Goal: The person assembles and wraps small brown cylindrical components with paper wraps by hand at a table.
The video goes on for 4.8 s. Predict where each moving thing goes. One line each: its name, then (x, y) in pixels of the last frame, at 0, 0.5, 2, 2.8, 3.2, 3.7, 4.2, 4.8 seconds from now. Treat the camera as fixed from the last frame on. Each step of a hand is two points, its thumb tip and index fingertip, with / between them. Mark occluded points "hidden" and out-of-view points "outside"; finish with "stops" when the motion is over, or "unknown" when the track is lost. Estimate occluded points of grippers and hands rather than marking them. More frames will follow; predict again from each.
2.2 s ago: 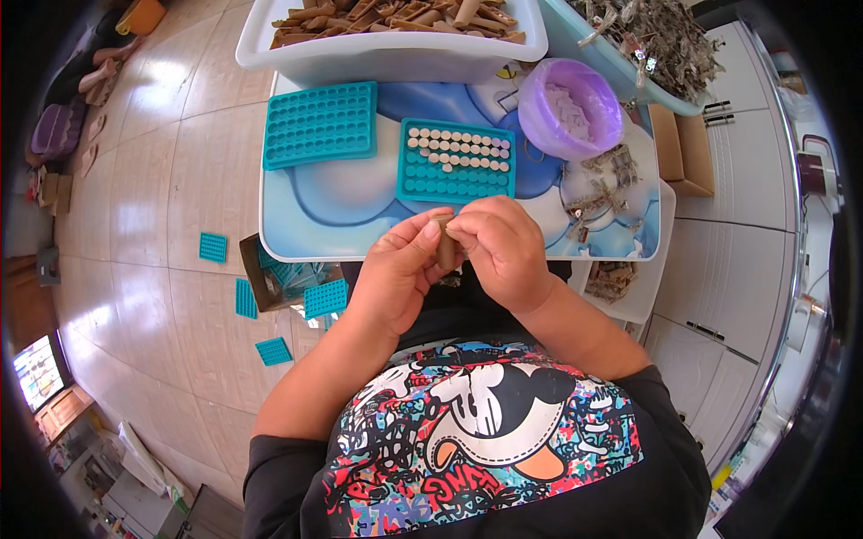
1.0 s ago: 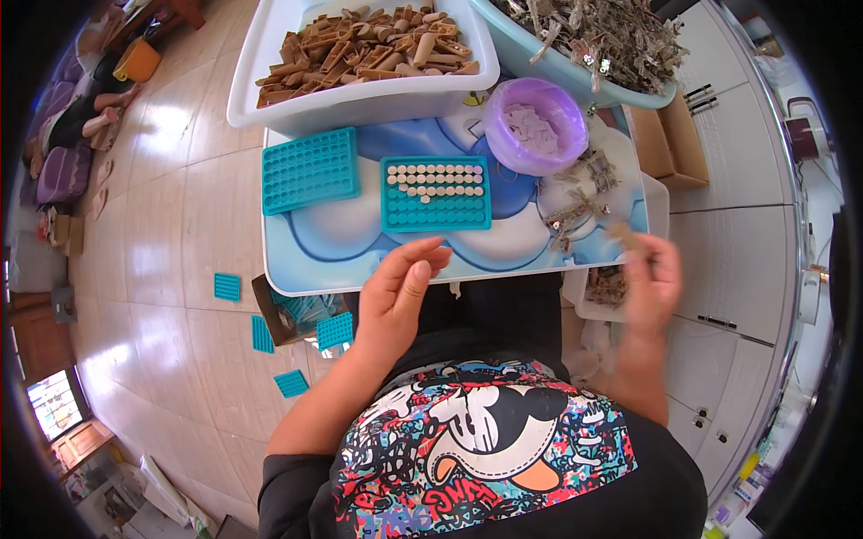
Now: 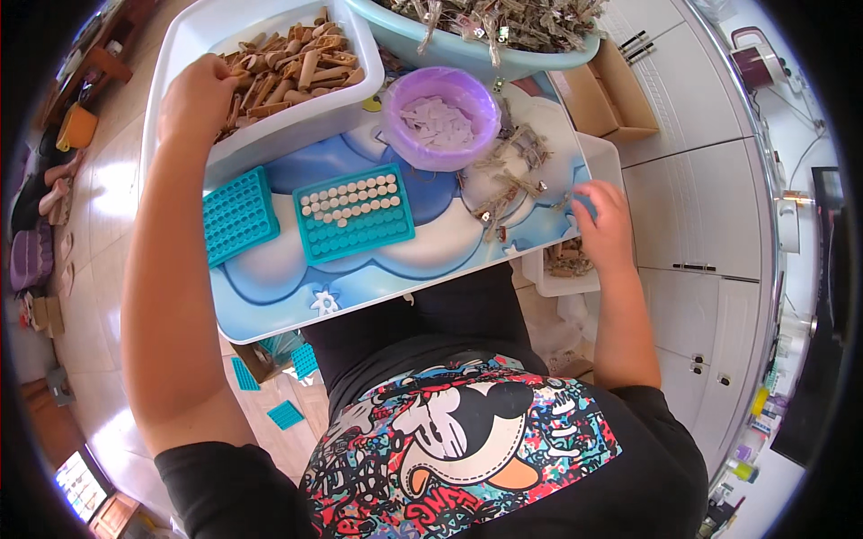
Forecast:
brown half-cylinder casing: hidden (332, 264) (375, 362) (359, 327) (362, 316) (366, 303) (370, 296) (373, 303)
LED wire bundle with circuit board: hidden (618, 147) (402, 315) (426, 318) (410, 334) (389, 345) (407, 325) (398, 331)
left hand: (233, 76)/(220, 75) (308, 274)/(334, 253) (382, 306)/(394, 306) (330, 283)/(348, 277) (372, 302)/(379, 284) (360, 290)/(360, 263) (350, 291)/(356, 266) (355, 289)/(365, 272)
right hand: (576, 203)/(579, 191) (599, 171)/(603, 158) (407, 293)/(404, 285) (409, 295)/(402, 293) (397, 308)/(389, 305) (384, 319)/(382, 312) (384, 286)/(382, 277) (384, 287)/(375, 277)

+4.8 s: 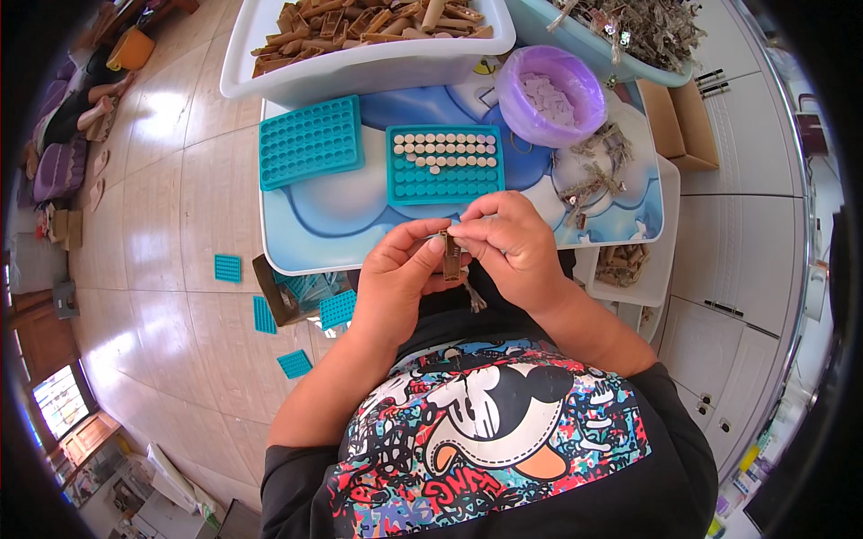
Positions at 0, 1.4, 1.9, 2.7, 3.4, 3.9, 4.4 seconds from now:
brown half-cylinder casing: (450, 256) (429, 238) (428, 246) (422, 221) stops
LED wire bundle with circuit board: (471, 290) (437, 277) (443, 284) (440, 257) stops
left hand: (437, 237)/(447, 224) (418, 227)/(416, 219) (416, 228)/(420, 217) (402, 204)/(414, 194) (409, 202)/(419, 193) stops
right hand: (466, 241)/(462, 229) (449, 274)/(446, 262) (446, 261)/(447, 244) (449, 179)/(447, 170) (443, 165)/(444, 155) (433, 211)/(434, 200) (435, 170)/(436, 163)

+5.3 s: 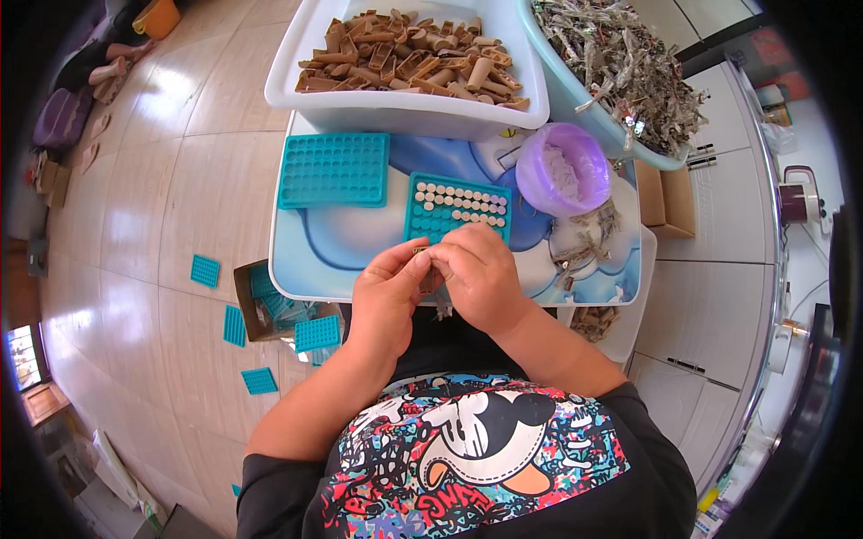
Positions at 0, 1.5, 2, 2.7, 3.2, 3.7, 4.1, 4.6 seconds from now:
brown half-cylinder casing: (429, 269) (424, 282) (422, 282) (429, 291) (438, 296) (447, 300) (446, 302) (461, 304)
LED wire bundle with circuit board: (442, 309) (436, 324) (441, 324) (447, 333) (455, 337) (461, 337) (461, 340) (469, 343)
brown half-cylinder cover: hidden hidden hidden (468, 36) (522, 273) (527, 278) (540, 274) (479, 308)
left hand: (419, 250)/(425, 241) (417, 257)/(430, 250) (413, 256)/(427, 249) (424, 265)/(436, 259) (432, 271)/(442, 265) (442, 274)/(452, 264) (442, 276)/(452, 268) (434, 268)/(468, 270)
right hand: (437, 260)/(438, 251) (431, 37)/(432, 29) (426, 23)/(427, 9) (469, 17)/(466, 6) (528, 263)/(527, 254) (519, 291)/(525, 255) (535, 311)/(530, 274) (481, 332)/(491, 276)

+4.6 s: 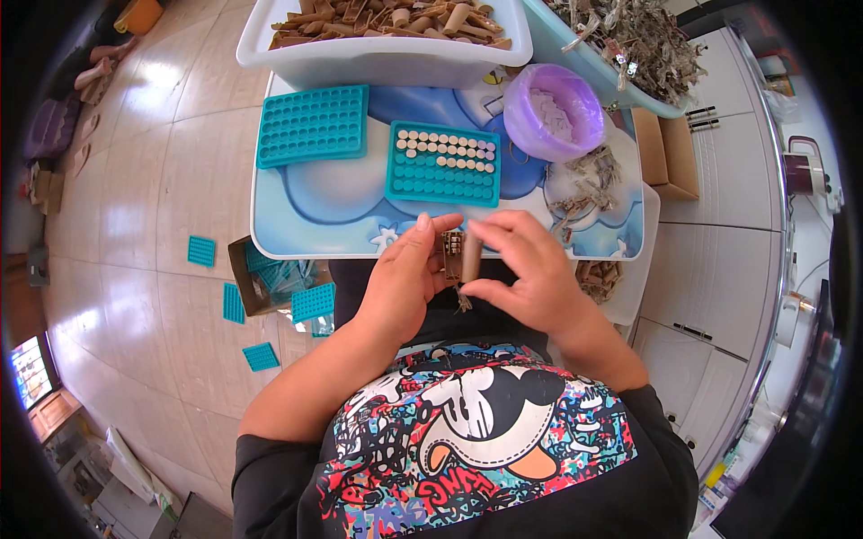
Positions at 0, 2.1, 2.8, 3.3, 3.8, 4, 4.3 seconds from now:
LED wire bundle with circuit board: (462, 298) (456, 311) (446, 305) (447, 307) (443, 315) (441, 317) (448, 312)
brown half-cylinder cover: (471, 257) (462, 249) (451, 261) (452, 259) (456, 268) (456, 270) (457, 263)
small clear plastic pull tab: hidden hidden hidden (466, 245) (467, 263) (469, 261) (473, 248)
left hand: (420, 216)/(459, 220) (446, 235)/(468, 217) (438, 237)/(460, 229) (442, 235)/(461, 228) (452, 242)/(467, 240) (452, 245)/(470, 244) (449, 237)/(468, 234)
right hand: (473, 284)/(481, 221) (553, 105)/(553, 102) (536, 181)/(530, 160) (483, 256)/(483, 243) (479, 267)/(486, 254) (476, 267)/(488, 257) (481, 257)/(489, 243)

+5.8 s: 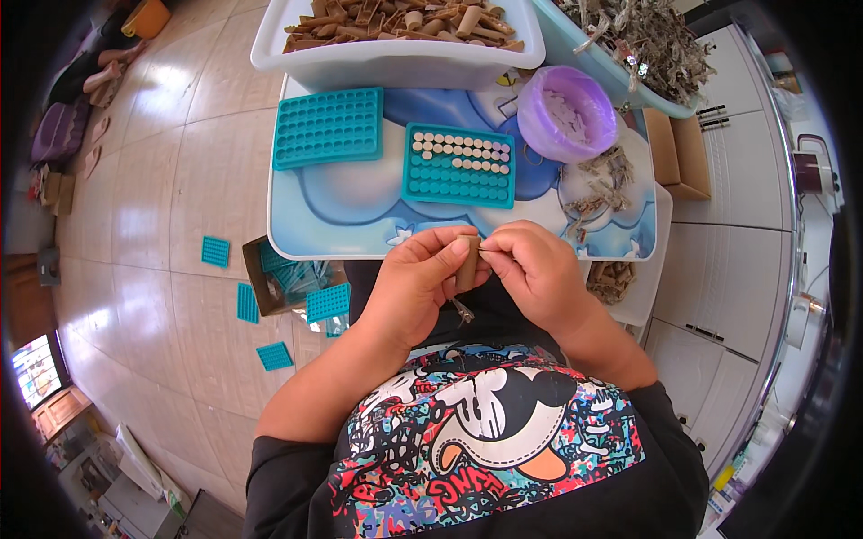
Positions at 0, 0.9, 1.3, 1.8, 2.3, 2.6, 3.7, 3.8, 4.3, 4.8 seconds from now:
brown half-cylinder casing: (465, 263) (462, 263) (459, 262) (476, 245) (498, 237) hidden hidden hidden hidden hidden
brown half-cylinder cover: (468, 263) (465, 263) (462, 262) (477, 242) (500, 235) hidden hidden hidden hidden hidden
small clear plastic pull tab: (481, 251) (478, 248) (472, 249) (467, 264) hidden hidden hidden hidden hidden hidden
brown half-cylinder casing: hidden hidden hidden hidden hidden hidden (354, 46) (397, 143) hidden hidden
LED wire bundle with circuit board: hidden hidden hidden hidden hidden hidden hidden hidden (631, 175) (620, 190)
left hand: (461, 238)/(474, 233) (457, 235)/(474, 234) (455, 239)/(474, 234) (452, 245)/(463, 214) (464, 231)/(477, 215) (365, 116)/(370, 98) (383, 50)/(393, 32) (426, 154)/(427, 115) (474, 254)/(483, 268) (487, 249)/(500, 241)
right hand: (491, 257)/(498, 248) (485, 253)/(495, 248) (478, 249)/(489, 246) (480, 262)/(485, 236) (516, 246)/(530, 227) (671, 247)/(679, 240) (607, 219)/(617, 203) (586, 219)/(594, 202) (654, 176)/(652, 167) (646, 183)/(640, 170)

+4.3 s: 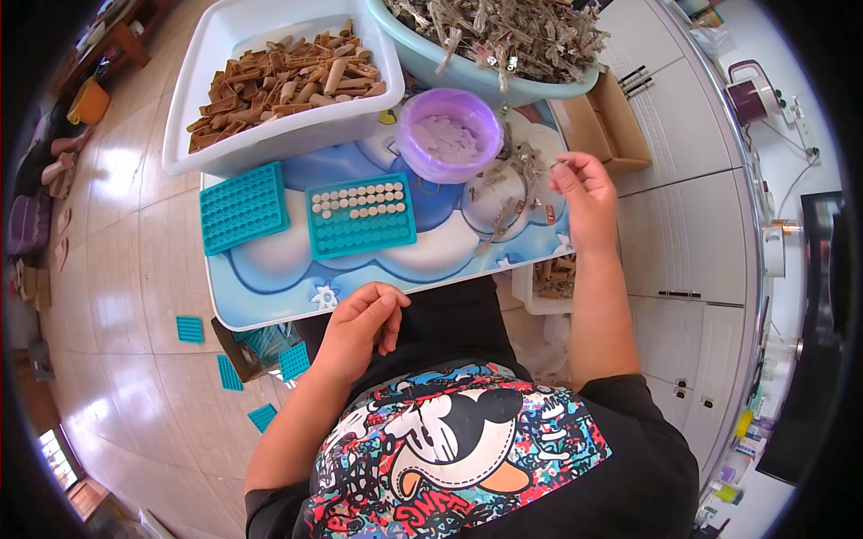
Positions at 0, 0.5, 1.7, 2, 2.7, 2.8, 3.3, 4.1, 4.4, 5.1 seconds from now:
LED wire bundle with circuit board: (535, 172) (526, 191) (400, 319) (394, 313) (389, 305) (357, 297) (391, 286) (373, 360) (368, 355) (358, 361)
left hand: (390, 294)/(404, 304) (401, 286)/(414, 275) (393, 314)/(391, 301) (389, 313)/(383, 302) (385, 316)/(383, 306) (383, 319)/(387, 306) (401, 324)/(388, 287) (328, 271)/(370, 262) (333, 278)/(367, 258) (348, 287)/(367, 267)
right hand: (558, 166)/(557, 157) (550, 176)/(542, 164) (408, 303)/(402, 282) (409, 299)/(406, 289) (401, 304)/(402, 291) (403, 303)/(407, 293) (411, 279)/(415, 277) (373, 293)/(373, 287) (376, 285)/(372, 280) (371, 292)/(368, 284)

